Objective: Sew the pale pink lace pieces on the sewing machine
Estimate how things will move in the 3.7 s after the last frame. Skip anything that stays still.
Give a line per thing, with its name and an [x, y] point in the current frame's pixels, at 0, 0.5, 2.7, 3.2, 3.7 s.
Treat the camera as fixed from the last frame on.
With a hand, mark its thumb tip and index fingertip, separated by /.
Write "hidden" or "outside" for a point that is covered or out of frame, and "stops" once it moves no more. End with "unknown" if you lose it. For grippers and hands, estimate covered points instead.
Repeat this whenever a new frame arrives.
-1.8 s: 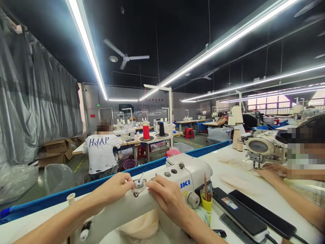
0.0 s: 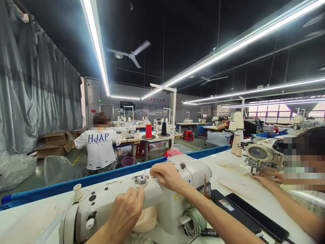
scissors with red and yellow handles: hidden outside outside outside [202, 233]
left hand: [132, 195]/[141, 189] [132, 195]/[142, 188] [128, 198]/[141, 180] unknown
right hand: [153, 172]/[151, 176] [152, 171]/[150, 176] [190, 199]/[190, 198] outside outside/[202, 239]

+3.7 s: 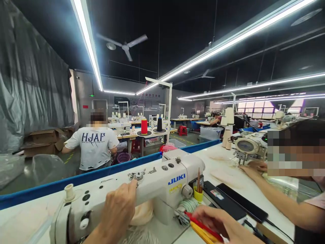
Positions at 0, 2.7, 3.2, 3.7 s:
scissors with red and yellow handles: [197, 224] outside stops

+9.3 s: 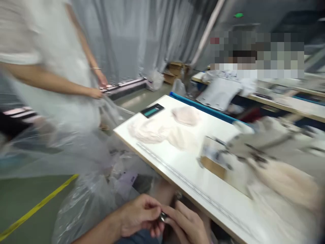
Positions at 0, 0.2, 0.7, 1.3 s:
small metal bobbin case: [163, 217] [172, 224] [181, 229] [192, 218]
left hand: [164, 209]/[166, 222] [172, 223]/[172, 221] [186, 234]/[185, 235] [192, 217]/[189, 216]
right hand: [170, 221]/[162, 208] [179, 224]/[173, 212] [191, 233]/[186, 237] [206, 234]/[200, 238]

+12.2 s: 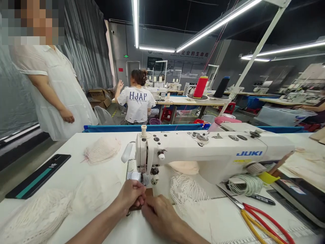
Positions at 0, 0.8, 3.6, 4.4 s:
left hand: [149, 186]/[145, 192] [141, 170]/[137, 174] unknown
right hand: [148, 202]/[147, 210] [147, 190]/[142, 184] unknown

